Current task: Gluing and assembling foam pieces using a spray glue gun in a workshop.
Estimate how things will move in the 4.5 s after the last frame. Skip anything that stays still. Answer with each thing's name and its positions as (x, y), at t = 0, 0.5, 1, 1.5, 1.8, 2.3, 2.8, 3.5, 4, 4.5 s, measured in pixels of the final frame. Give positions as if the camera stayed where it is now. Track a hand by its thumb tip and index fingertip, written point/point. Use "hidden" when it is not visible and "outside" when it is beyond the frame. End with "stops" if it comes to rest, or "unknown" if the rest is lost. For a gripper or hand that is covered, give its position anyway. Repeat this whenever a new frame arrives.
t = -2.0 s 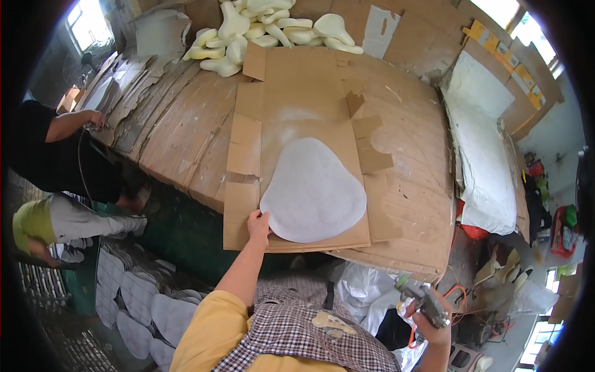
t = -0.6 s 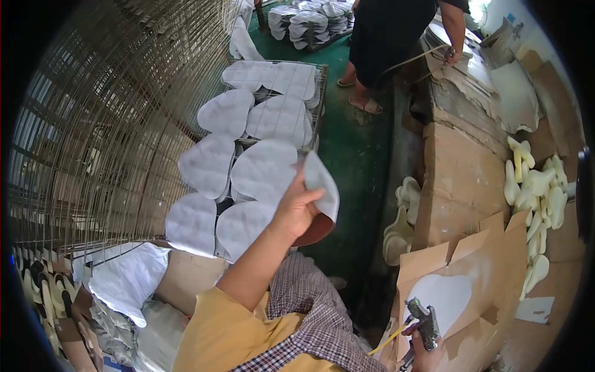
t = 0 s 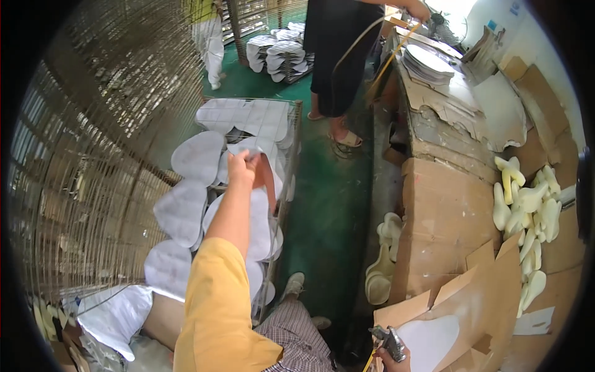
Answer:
metal spray glue gun: (390, 342) (374, 313) (380, 318) outside outside outside outside outside outside outside
white and brown saddle cover piece: (261, 170) (257, 153) (268, 160) stops
left hand: (247, 151)/(236, 146) (259, 171)/(253, 173) (297, 191)/(291, 190) (364, 242)/(365, 238) (387, 249)/(388, 244) (401, 278)/(405, 274) (391, 312)/(393, 311) (392, 314)/(397, 309) (395, 314)/(396, 310) (398, 313)/(397, 310)
right hand: (380, 350)/(384, 340) (363, 325)/(370, 309) (371, 326)/(379, 313) outside outside outside outside outside outside outside

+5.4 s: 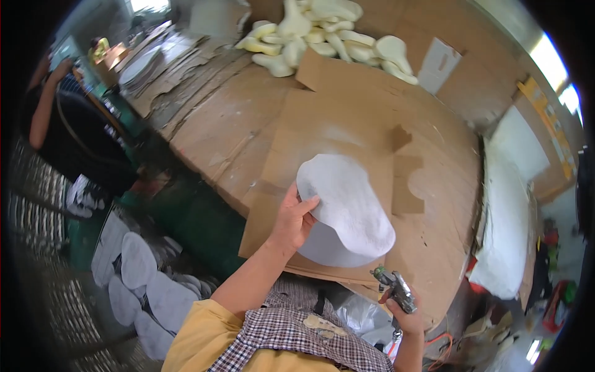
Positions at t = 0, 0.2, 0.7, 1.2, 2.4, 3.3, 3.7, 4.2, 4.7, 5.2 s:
metal spray glue gun: (396, 288) (353, 269) (231, 267) (162, 250) (160, 224) outside outside outside (429, 362) (433, 340)
white and brown saddle cover piece: (346, 203) (293, 192) (139, 279) (108, 227) (111, 237) stops
white and brown saddle cover piece: (330, 249) (330, 249) (330, 249) (330, 249) (330, 249) (330, 249) (330, 249) (330, 249) (347, 227) (350, 225)
left hand: (319, 200)/(316, 179) (253, 215)/(248, 183) (117, 267)/(112, 261) (93, 232)/(92, 235) (119, 265)/(119, 265) (201, 214)/(198, 206) (256, 223)/(255, 215) (270, 215)/(271, 214) (289, 223)/(290, 219) (291, 221)/(289, 214)
right hand: (386, 303)/(391, 281) (363, 275)/(363, 260) (280, 267)/(275, 257) (223, 263)/(220, 250) (264, 261)/(267, 237) (402, 369)/(416, 351) (389, 356)/(404, 333) outside/(395, 355) (411, 352)/(424, 330) (406, 348)/(419, 327)

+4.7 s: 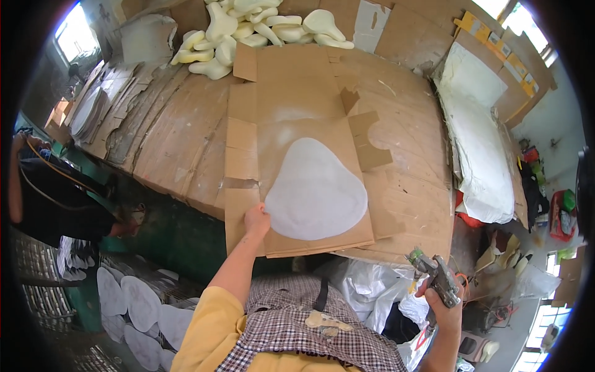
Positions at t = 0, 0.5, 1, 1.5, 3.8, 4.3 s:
metal spray glue gun: (438, 276) (435, 257) (436, 286) (450, 278) (361, 291) (361, 291)
white and brown saddle cover piece: (315, 192) (316, 191) (317, 191) (314, 190) (132, 238) (116, 258)
left hand: (265, 212)/(264, 209) (266, 209)/(262, 204) (268, 207)/(265, 205) (279, 218)/(273, 211) (128, 217)/(112, 208) (113, 242)/(99, 239)
right hand: (426, 291)/(431, 266) (420, 290)/(425, 266) (421, 310)/(424, 288) (430, 298)/(435, 279) unknown

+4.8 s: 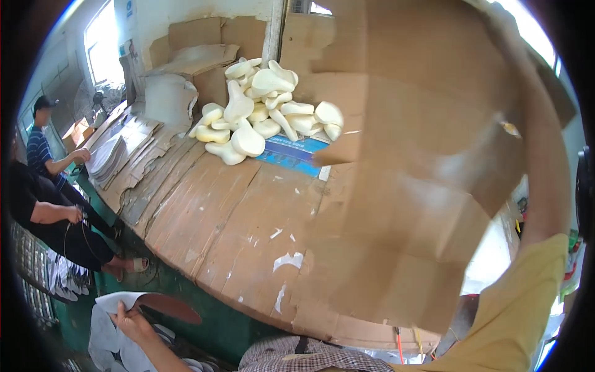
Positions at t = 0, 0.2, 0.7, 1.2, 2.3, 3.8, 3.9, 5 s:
white and brown saddle cover piece: (149, 304) (138, 306) (148, 249) (176, 192) hidden (175, 201) stops
flattened cardboard box sheet: (423, 172) (342, 165) (307, 203) (314, 209) stops
left hand: (129, 303)/(120, 297) (107, 309)/(98, 301) (108, 242)/(101, 236) (133, 198)/(135, 195) (345, 369)/outside (225, 256)/(229, 254) (222, 253)/(225, 251) (226, 237)/(229, 237)
right hand: (500, 12)/(496, 1) (418, 61)/(417, 57) (323, 172)/(328, 158) (364, 314)/(358, 324) unknown

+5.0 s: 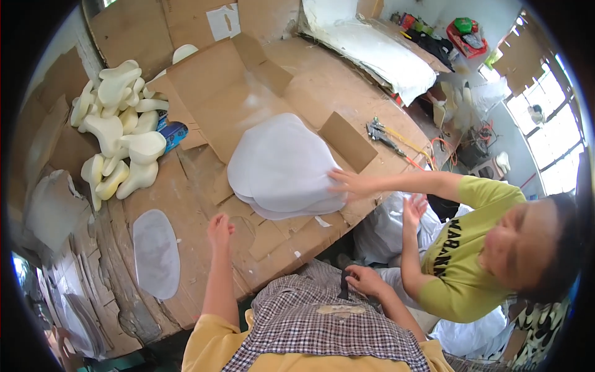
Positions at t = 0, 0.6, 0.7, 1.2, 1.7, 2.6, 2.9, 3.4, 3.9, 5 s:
stack of white and brown saddle covers: (285, 167) (286, 169) (286, 168) (281, 171) (283, 170) (286, 168) (291, 163) (288, 167) (316, 164) (293, 150)
left hand: (225, 215)/(225, 214) (254, 190)/(246, 182) (245, 182)/(237, 174) (237, 165)/(219, 165) (244, 156)/(234, 166) (255, 150)/(252, 165) (254, 160)/(252, 174) (262, 160)/(254, 174) (295, 155)/(266, 161) (352, 198)/(340, 192)
right hand: (347, 280)/(347, 271) (354, 198)/(357, 198) (348, 198)/(351, 197) (344, 185)/(343, 191) (342, 185)/(345, 197) (339, 188)/(341, 186) (341, 166)/(339, 168) (351, 183)/(347, 183) (372, 181)/(370, 192) (279, 99)/(255, 101)

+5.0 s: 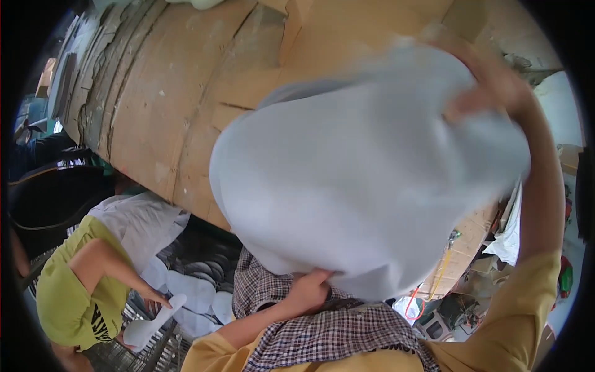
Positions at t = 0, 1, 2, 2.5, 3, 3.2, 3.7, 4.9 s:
stack of white and brown saddle covers: (358, 177) (342, 154) (344, 156) (364, 157) (367, 145) stops
left hand: (332, 275)/(335, 255) (277, 203)/(294, 195) (284, 207)/(278, 188) (310, 207)/(297, 191) (308, 196)/(294, 187) (323, 214)/(307, 188) (226, 163)/(200, 156) (273, 268)/(271, 277)
right hand: (442, 116)/(413, 61) (344, 197)/(351, 166) (409, 182)/(414, 163) (425, 171)/(424, 156) (436, 159)/(432, 157) (443, 227)/(461, 217) (409, 231)/(421, 225) (414, 263)/(419, 257)

